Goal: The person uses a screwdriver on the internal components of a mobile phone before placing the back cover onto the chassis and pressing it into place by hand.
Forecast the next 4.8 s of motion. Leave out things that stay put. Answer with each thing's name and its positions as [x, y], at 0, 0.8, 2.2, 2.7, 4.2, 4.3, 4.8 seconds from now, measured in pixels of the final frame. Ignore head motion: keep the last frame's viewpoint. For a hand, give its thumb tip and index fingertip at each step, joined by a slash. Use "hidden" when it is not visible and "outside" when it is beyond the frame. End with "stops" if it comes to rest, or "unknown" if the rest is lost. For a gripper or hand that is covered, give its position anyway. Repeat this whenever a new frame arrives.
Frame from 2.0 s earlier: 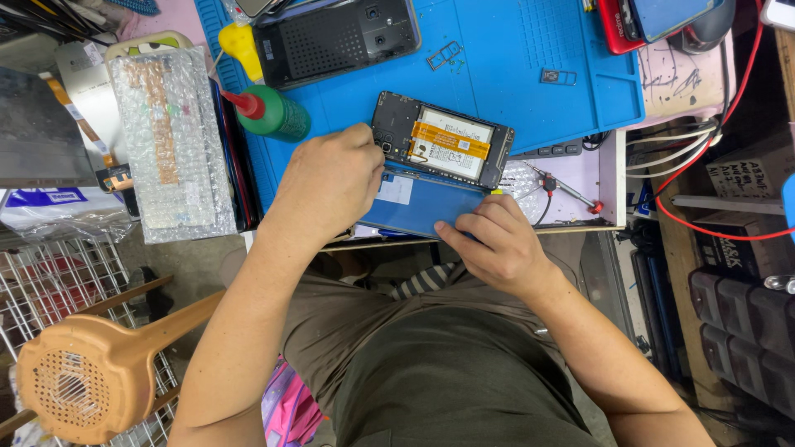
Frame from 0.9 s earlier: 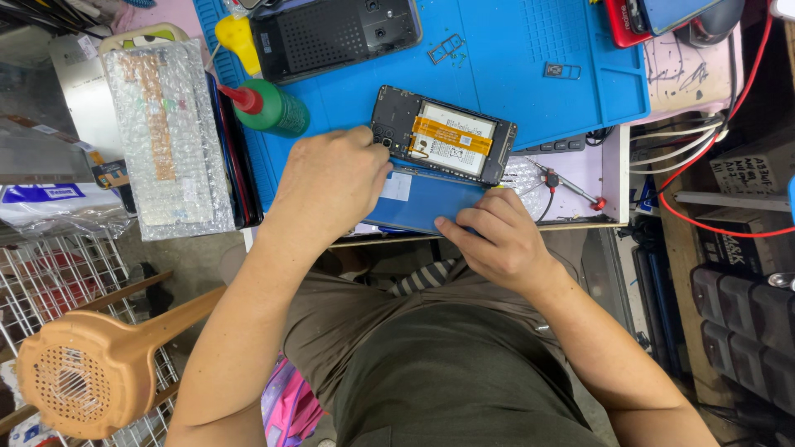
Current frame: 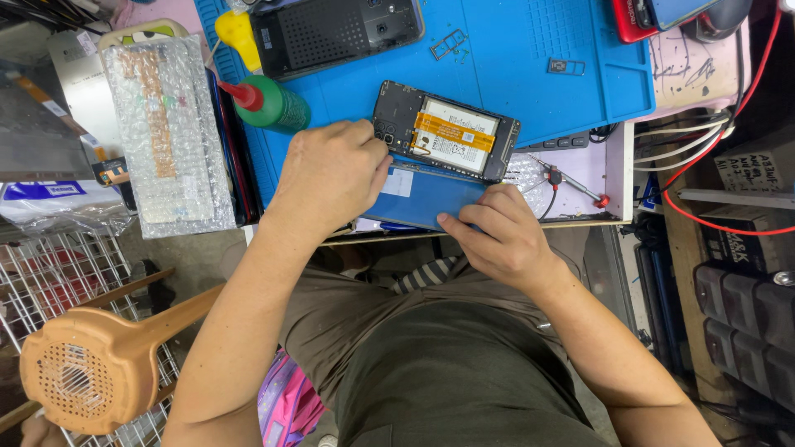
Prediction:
smartphone with gold-edged case: hidden [335, 224] [331, 237] [334, 235] [308, 206] stops
left hand: [387, 162]/[372, 165] [390, 164]/[370, 153] [366, 260]/[289, 233] [367, 270]/[303, 245] [333, 244]/[276, 210] [336, 243]/[276, 209] [335, 244]/[308, 231]
right hand: [453, 228]/[442, 218] [452, 224]/[441, 217] [460, 211]/[441, 208] stops

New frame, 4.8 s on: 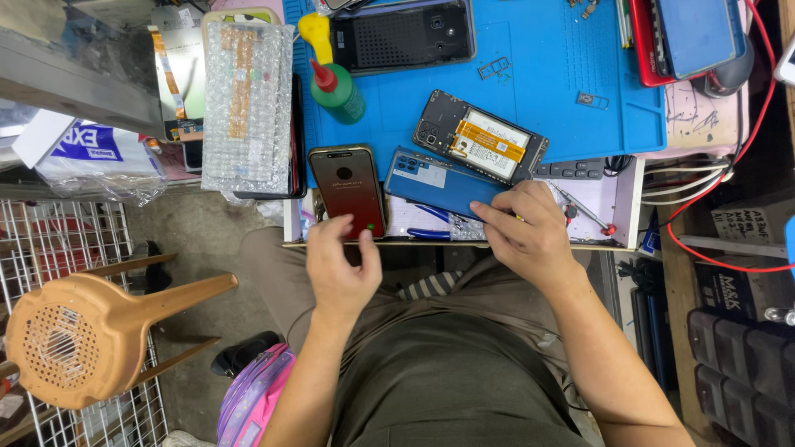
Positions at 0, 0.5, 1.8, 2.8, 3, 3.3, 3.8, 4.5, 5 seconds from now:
blue phone back cover: [447, 185] [460, 169] [476, 132] [493, 173] [495, 169] [487, 172] [487, 170] [486, 171] [494, 165]
black Samsung Galaxy phone: [479, 139] [479, 139] [477, 134] [494, 173] [495, 171] [485, 173] [486, 171] [485, 172] [494, 164]
left hand: [365, 233]/[345, 215] [419, 199]/[380, 148] [467, 278]/[471, 230] [498, 235]/[428, 114] [506, 236]/[424, 104] [500, 230]/[412, 100] [496, 226]/[420, 95] stops
right hand: [490, 218]/[477, 206] [497, 196]/[494, 176] [489, 183]/[521, 105] [518, 237]/[540, 152] [517, 241]/[544, 151] [507, 255]/[511, 168] [503, 255]/[502, 181] [503, 258]/[502, 182] [500, 246]/[508, 174]

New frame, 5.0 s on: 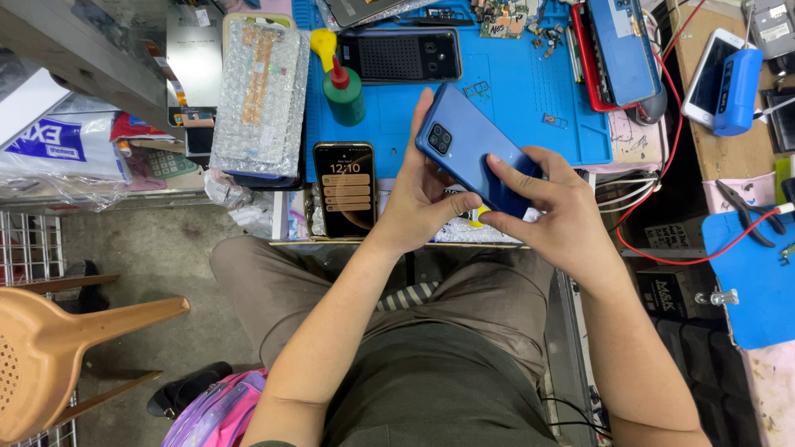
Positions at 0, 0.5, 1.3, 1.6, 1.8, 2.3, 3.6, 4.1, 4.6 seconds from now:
blue phone back cover: [479, 153] [473, 136] [486, 164] [491, 200] [497, 218] [507, 239] [491, 242] [490, 251] [478, 249]
black Samsung Galaxy phone: [478, 154] [473, 137] [486, 164] [491, 200] [497, 218] [507, 238] [491, 241] [490, 250] [478, 247]
left hand: [483, 203]/[423, 95] [472, 170]/[439, 117] [479, 196]/[456, 137] [474, 230]/[469, 174] [479, 242]/[480, 187] [489, 248]/[486, 230] [473, 237]/[485, 223] [463, 238]/[480, 231] [469, 249]/[476, 231]
right hand: [484, 225]/[490, 162] [506, 199]/[549, 125] [561, 171]/[537, 171] [529, 198]/[519, 177] [516, 194]/[511, 184] [528, 197]/[518, 190] [499, 294]/[464, 230] [499, 299]/[461, 235] [491, 277]/[488, 239]

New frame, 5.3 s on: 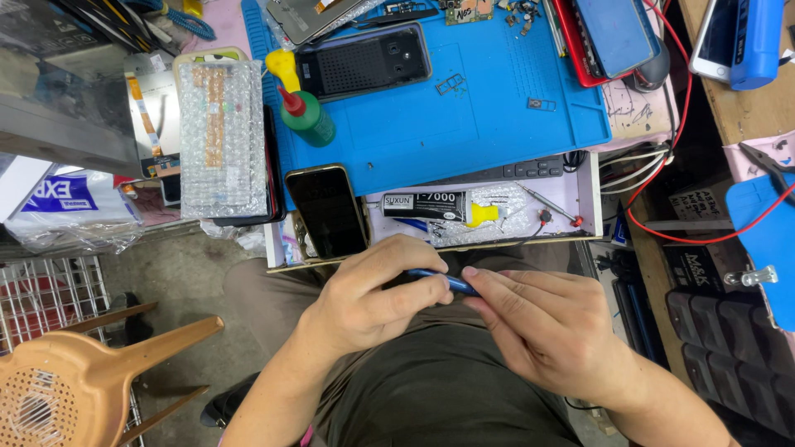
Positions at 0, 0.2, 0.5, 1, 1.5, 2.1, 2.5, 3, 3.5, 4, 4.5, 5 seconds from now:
blue phone back cover: [450, 282] [452, 283] [445, 283] [443, 285] [437, 277] [452, 280] [441, 278] [440, 278] [442, 287] [449, 301] [442, 293] hidden
black Samsung Galaxy phone: [450, 281] [452, 281] [445, 282] [443, 283] [437, 275] [459, 269] [451, 272] [441, 274] [443, 283] [451, 290] [446, 286] [488, 231]
left hand: [450, 295]/[445, 280] [450, 299]/[440, 283] [452, 296]/[434, 280] [444, 295]/[404, 279] [434, 291]/[398, 263] [434, 284]/[424, 257] [438, 288]/[426, 263] [440, 290]/[421, 267] [443, 292]/[426, 268] [445, 306]/[431, 287] [440, 305]/[422, 292] [388, 218]/[359, 186]
right hand: [477, 298]/[473, 270] [472, 300]/[471, 272] [487, 311]/[470, 284] [478, 309]/[483, 282] [486, 300]/[481, 273] [502, 288]/[499, 261] [487, 303]/[474, 272] [495, 298]/[468, 276] [494, 308]/[471, 284] [502, 318]/[472, 294] [499, 311]/[473, 287] [520, 234]/[522, 208]

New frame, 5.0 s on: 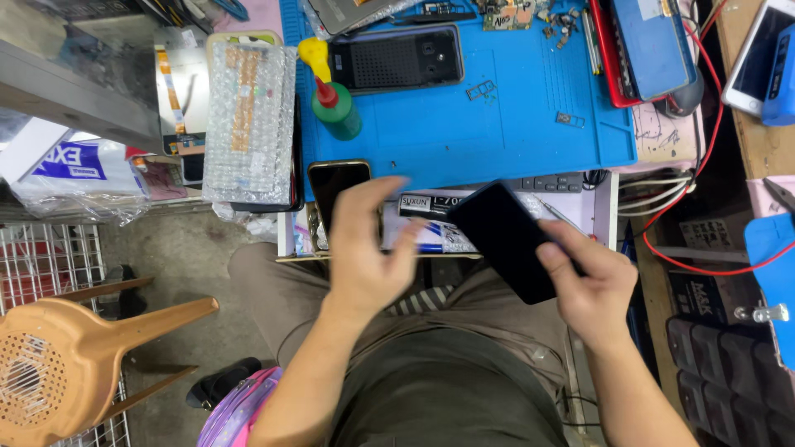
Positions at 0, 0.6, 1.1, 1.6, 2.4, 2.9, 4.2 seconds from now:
black Samsung Galaxy phone: [512, 241] [485, 225] [483, 225] [473, 205] [518, 193] [501, 171] [507, 154]
smartphone with gold-edged case: [339, 199] [339, 199] [339, 199] [339, 199] [339, 199] [343, 206] [448, 219]
left hand: [417, 218]/[393, 183] [471, 226]/[463, 191] [466, 224]/[464, 199] [455, 203]/[443, 149] [389, 262]/[389, 249] [325, 233]/[312, 213] [413, 246]/[421, 228]
right hand: [545, 247]/[550, 221] [513, 232]/[518, 205] [509, 232]/[509, 206] [506, 253]/[490, 216] [520, 228]/[525, 187] [499, 228]/[528, 169] [453, 274]/[467, 223]

